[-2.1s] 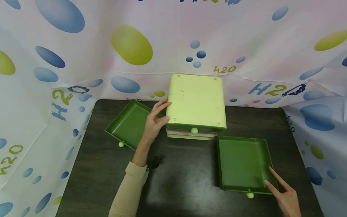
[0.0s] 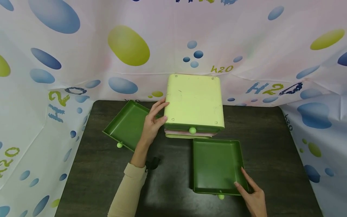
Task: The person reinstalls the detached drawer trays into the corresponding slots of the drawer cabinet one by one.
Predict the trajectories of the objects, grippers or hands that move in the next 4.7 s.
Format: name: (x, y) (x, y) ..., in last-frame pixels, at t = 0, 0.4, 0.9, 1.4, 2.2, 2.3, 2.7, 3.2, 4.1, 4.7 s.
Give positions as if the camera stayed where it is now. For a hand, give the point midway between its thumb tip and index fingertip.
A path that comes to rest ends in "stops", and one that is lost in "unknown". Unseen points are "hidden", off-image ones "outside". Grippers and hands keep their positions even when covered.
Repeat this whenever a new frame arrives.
green drawer tray with knob: (218, 166) (213, 165) (206, 165) (201, 165) (194, 165) (193, 165) (191, 164) (190, 162) (190, 159) (189, 157)
right hand: (239, 173) (234, 172) (226, 172) (220, 173) (212, 173) (212, 173) (209, 172) (208, 170) (207, 167) (206, 164)

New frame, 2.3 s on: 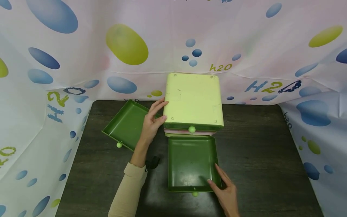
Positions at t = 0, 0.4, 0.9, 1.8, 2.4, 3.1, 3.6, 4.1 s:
green drawer tray with knob: (193, 164) (190, 163) (190, 161) (189, 158) (188, 156) (188, 154) stops
right hand: (211, 171) (208, 171) (207, 169) (207, 165) (206, 163) (204, 163) stops

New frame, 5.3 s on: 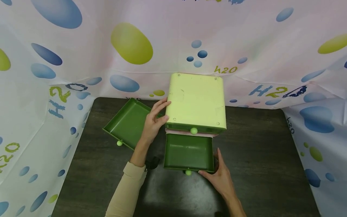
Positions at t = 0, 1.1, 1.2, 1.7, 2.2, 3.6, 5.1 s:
green drawer tray with knob: (189, 152) (189, 150) (189, 150) (189, 149) (189, 147) (188, 147) (189, 143)
right hand: (209, 160) (206, 156) (206, 156) (207, 154) (206, 152) (206, 151) (208, 153)

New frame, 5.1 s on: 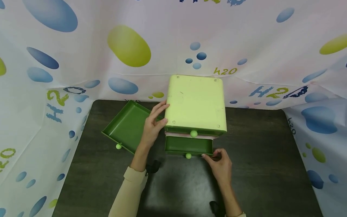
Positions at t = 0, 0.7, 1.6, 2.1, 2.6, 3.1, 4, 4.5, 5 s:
left hand: (168, 112) (168, 112) (167, 112) (167, 112) (167, 112) (167, 112) (163, 112) (158, 117) (149, 119)
right hand: (209, 155) (209, 152) (209, 148) (209, 145) (210, 142) (209, 142) (212, 139) (224, 136) (232, 129)

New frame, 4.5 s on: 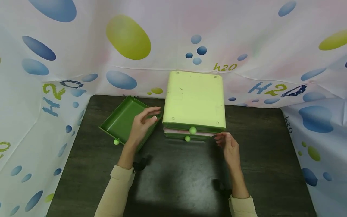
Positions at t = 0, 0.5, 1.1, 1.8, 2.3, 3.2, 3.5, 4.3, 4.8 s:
green drawer tray with knob: (127, 122) (127, 122) (127, 122) (127, 122) (127, 122) (127, 122) (127, 122) (127, 122) (135, 123)
left hand: (157, 113) (148, 114) (144, 114) (133, 113) (128, 113) (113, 112) (110, 113) (111, 115) (112, 117)
right hand: (222, 133) (231, 126) (232, 118) (226, 114) (224, 115) stops

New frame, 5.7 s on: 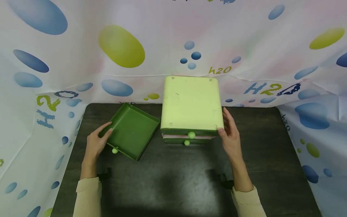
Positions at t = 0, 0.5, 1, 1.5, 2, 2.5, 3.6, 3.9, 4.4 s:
green drawer tray with knob: (131, 131) (130, 131) (131, 130) (131, 130) (131, 131) (129, 136) (131, 142) (130, 144) (130, 149)
left hand: (110, 126) (110, 127) (111, 128) (108, 131) (108, 134) (107, 140) (108, 146) (108, 149) (107, 156)

